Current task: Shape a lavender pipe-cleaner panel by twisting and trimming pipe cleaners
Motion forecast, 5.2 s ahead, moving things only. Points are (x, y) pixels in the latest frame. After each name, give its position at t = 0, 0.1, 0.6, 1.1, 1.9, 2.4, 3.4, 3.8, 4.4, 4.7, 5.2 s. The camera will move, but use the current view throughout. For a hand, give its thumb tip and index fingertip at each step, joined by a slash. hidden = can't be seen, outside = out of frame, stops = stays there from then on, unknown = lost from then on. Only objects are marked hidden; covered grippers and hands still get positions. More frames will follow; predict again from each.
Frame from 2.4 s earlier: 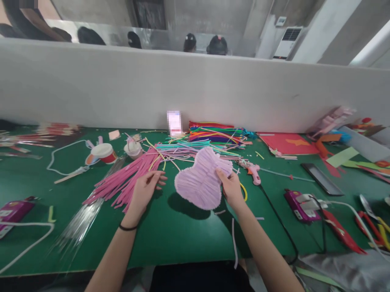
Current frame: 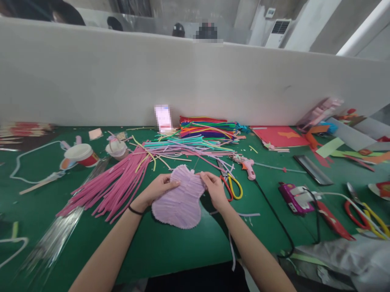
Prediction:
lavender pipe-cleaner panel: (180, 200) (179, 199) (178, 194) (178, 202) (178, 202) (178, 202) (179, 201) (180, 201) (180, 202) (180, 204) (181, 214)
left hand: (182, 184)/(183, 184) (181, 182)/(182, 184) (179, 179)/(179, 180) (183, 186)/(185, 182) (184, 186)/(186, 181) (185, 186)/(186, 181) (184, 186)/(186, 181) (185, 185)/(187, 181) (186, 185)/(188, 180) (187, 187)/(189, 182) (191, 189)/(191, 189)
right hand: (203, 173)/(195, 176) (200, 174)/(195, 176) (201, 174)/(194, 180) (198, 178)/(197, 179) (199, 178)/(196, 180) (197, 180)/(197, 180) (203, 175)/(199, 174) (203, 175)/(200, 173) (204, 176)/(202, 175) (205, 178)/(204, 178) (194, 183)/(193, 184)

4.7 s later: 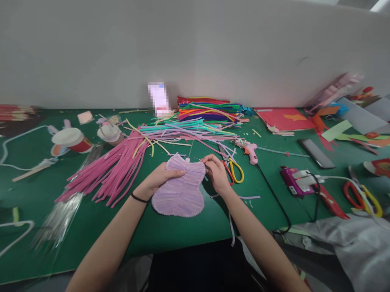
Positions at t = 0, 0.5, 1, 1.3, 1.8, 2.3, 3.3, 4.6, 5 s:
lavender pipe-cleaner panel: (180, 189) (182, 198) (181, 206) (180, 206) (181, 204) (181, 203) (181, 207) (184, 214) (184, 213)
short lavender pipe cleaner: (232, 229) (232, 229) (232, 229) (232, 229) (232, 229) (234, 228) (198, 176) hidden hidden
left hand: (187, 172)/(189, 167) (191, 174)/(191, 174) (189, 170)/(185, 174) (188, 170)/(185, 174) (188, 170)/(187, 173) (186, 168)/(187, 171) (189, 170)/(188, 173) (190, 178)/(188, 171) (190, 178)/(188, 168)
right hand: (205, 163)/(204, 163) (194, 169)/(193, 169) (190, 173)/(191, 175) (197, 172)/(195, 172) (225, 173)/(224, 173) (234, 212)/(228, 212) (202, 173)/(201, 176) (211, 184)/(203, 183) (214, 186)/(205, 182)

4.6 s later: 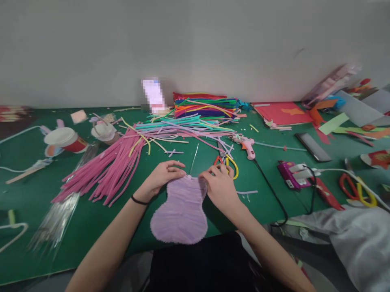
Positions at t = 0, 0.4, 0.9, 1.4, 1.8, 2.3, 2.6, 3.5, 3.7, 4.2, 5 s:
lavender pipe-cleaner panel: (182, 211) (182, 210) (180, 211) (180, 213) (180, 214) (179, 216) (179, 216) (179, 222) stops
short lavender pipe cleaner: hidden hidden (194, 178) (188, 177) (181, 177) (181, 176) (181, 177) (179, 181) stops
left hand: (187, 174)/(185, 168) (187, 174)/(185, 165) (184, 174)/(183, 170) (178, 180)/(178, 180) (176, 180)/(177, 183) (176, 183)/(176, 175) (176, 181)/(178, 181) (177, 186)/(181, 184) (177, 186)/(182, 185) (180, 186)/(183, 186) (174, 187)/(176, 188)
right hand: (209, 180)/(201, 179) (212, 182)/(202, 178) (200, 179)/(196, 178) (196, 182)/(192, 183) (190, 184)/(188, 185) (190, 184)/(189, 185) (190, 185)/(187, 186) (185, 188)/(183, 189) (184, 187)/(184, 190) (185, 187)/(184, 187) (189, 187)/(188, 189)

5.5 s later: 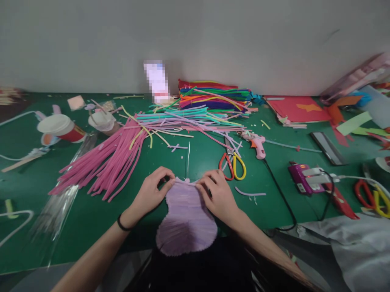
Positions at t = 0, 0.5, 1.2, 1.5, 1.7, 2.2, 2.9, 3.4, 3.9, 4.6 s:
lavender pipe-cleaner panel: (186, 218) (189, 227) (186, 218) (186, 220) (185, 221) (185, 217) stops
short lavender pipe cleaner: (185, 182) (191, 188) (187, 182) (186, 185) (186, 184) (189, 180) hidden hidden hidden hidden
left hand: (176, 181)/(174, 182) (190, 193)/(188, 183) (190, 186)/(191, 182) (192, 188)/(190, 183) (191, 187)/(190, 182) (181, 179)/(182, 177) (192, 178)/(194, 178) (198, 185)/(198, 172) (192, 183)/(196, 166) (187, 179)/(190, 179)
right hand: (200, 186)/(198, 187) (199, 185)/(197, 187) (199, 184)/(196, 183) (197, 187)/(194, 189) (199, 188)/(195, 190) (197, 183)/(194, 184) (196, 183)/(195, 179) (202, 177)/(201, 174) (199, 176)/(196, 172) (198, 183)/(194, 185)

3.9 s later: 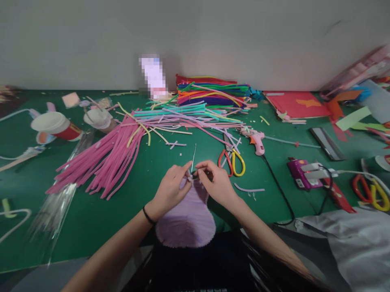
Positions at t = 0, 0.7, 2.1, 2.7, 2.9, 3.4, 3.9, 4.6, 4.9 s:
left hand: (190, 180)/(194, 163) (185, 177)/(189, 176) (189, 177)/(189, 177) (189, 177)/(189, 177) (189, 177)/(189, 177) (186, 177)/(187, 175) (185, 178)/(189, 175) (179, 177)/(180, 178) (179, 176)/(180, 177)
right hand: (198, 173)/(194, 169) (197, 180)/(193, 182) (192, 181)/(188, 176) (193, 179)/(189, 176) (193, 180)/(190, 173) (193, 180)/(188, 177) (190, 184)/(186, 182) (197, 176)/(191, 176) (206, 176)/(195, 174)

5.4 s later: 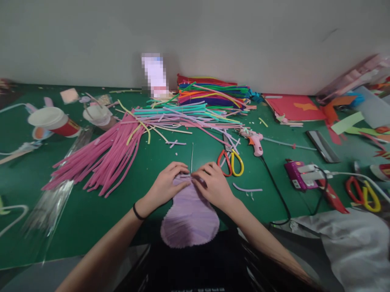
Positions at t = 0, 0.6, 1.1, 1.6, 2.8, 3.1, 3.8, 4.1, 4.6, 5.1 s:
lavender pipe-cleaner panel: (190, 213) (190, 214) (190, 211) (191, 207) (201, 211) (199, 214) (198, 218) (198, 215) (197, 218) (196, 213)
left hand: (189, 181)/(190, 174) (185, 180)/(188, 181) (185, 175)/(186, 176) (182, 171)/(177, 167) (190, 183)/(189, 178) (190, 185)/(189, 180) (190, 189)/(188, 183) (190, 186)/(188, 180) (190, 190)/(189, 180) (190, 184)/(189, 180)
right hand: (195, 180)/(192, 177) (199, 180)/(193, 180) (195, 177)/(197, 169) (194, 175)/(196, 165) (192, 180)/(192, 180) (194, 184)/(195, 181) (191, 190)/(197, 187) (193, 183)/(196, 181) (193, 181)/(198, 181) (198, 183)/(196, 174)

